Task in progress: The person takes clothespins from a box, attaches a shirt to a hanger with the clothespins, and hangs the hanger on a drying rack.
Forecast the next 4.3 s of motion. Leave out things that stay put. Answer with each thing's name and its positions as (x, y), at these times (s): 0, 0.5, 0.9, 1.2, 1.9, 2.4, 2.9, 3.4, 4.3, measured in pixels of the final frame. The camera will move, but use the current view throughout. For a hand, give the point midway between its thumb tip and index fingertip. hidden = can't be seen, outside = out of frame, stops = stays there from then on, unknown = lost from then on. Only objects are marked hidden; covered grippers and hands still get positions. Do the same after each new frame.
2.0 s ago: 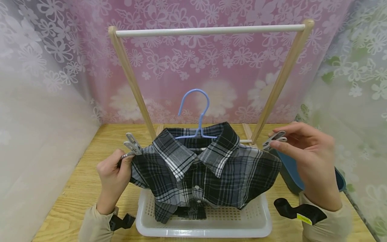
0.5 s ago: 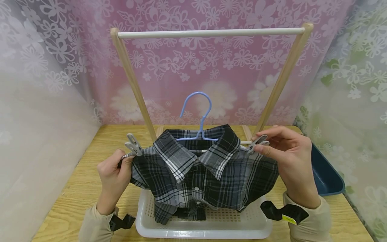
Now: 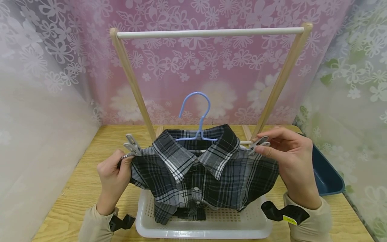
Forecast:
blue plastic hanger: (200, 134) (199, 134) (200, 135) (200, 135) (199, 135) (199, 134) (199, 131) (209, 127) (210, 128)
gray clothespin: (258, 145) (258, 144) (259, 144) (258, 144) (259, 145) (259, 145) (260, 141) (268, 137) (268, 137)
gray clothespin: (132, 146) (132, 146) (132, 146) (132, 145) (132, 146) (132, 146) (134, 144) (145, 141) (145, 141)
right hand: (261, 140) (261, 139) (261, 141) (261, 140) (253, 159) (259, 158) (263, 155) (268, 148) (269, 147)

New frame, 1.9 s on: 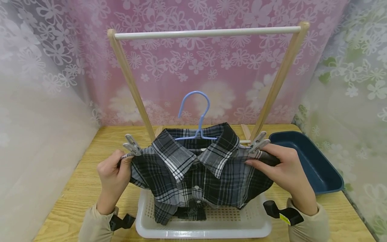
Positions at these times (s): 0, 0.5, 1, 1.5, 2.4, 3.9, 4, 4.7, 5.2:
blue plastic hanger: (199, 134) (199, 133) (199, 130) (209, 126) stops
gray clothespin: (258, 143) (258, 143) (259, 139) (267, 135) stops
gray clothespin: (132, 146) (132, 146) (134, 144) (145, 141) stops
left hand: (133, 161) (133, 161) (134, 161) (140, 159) (137, 160) (135, 171) (137, 173) (142, 183) (145, 188)
right hand: (252, 157) (258, 155) (262, 153) (267, 146) stops

